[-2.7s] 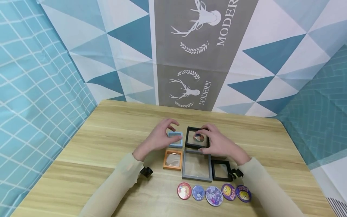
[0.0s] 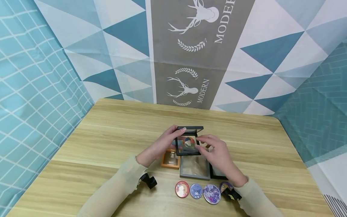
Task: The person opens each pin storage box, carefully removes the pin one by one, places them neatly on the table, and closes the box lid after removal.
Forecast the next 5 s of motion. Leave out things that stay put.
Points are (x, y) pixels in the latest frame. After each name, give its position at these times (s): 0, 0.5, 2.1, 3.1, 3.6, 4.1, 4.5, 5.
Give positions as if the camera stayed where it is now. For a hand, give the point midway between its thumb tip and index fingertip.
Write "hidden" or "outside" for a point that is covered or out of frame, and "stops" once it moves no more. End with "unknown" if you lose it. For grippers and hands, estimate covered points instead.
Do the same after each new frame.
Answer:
black square pin box with clear window: (189, 142) (193, 147) (190, 147) (195, 143) (196, 141) (195, 138) stops
round orange and green pin: (188, 143) (191, 148) (236, 181) hidden hidden hidden hidden hidden
left hand: (181, 131) (184, 135) (183, 137) (185, 145) (186, 144) (182, 132) stops
right hand: (193, 144) (192, 150) (233, 174) (199, 132) stops

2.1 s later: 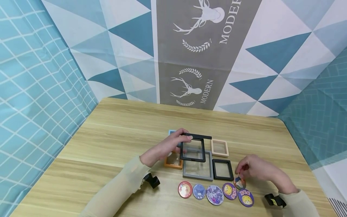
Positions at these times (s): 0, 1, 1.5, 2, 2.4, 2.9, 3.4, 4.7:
black square pin box with clear window: (194, 148) (198, 143) (199, 141) (199, 138) (199, 139) (198, 137) (201, 137) hidden
left hand: (187, 137) (188, 145) (190, 144) (185, 132) stops
right hand: (237, 175) (203, 132) (204, 132) (205, 130) (205, 131) (205, 132) (204, 136) unknown

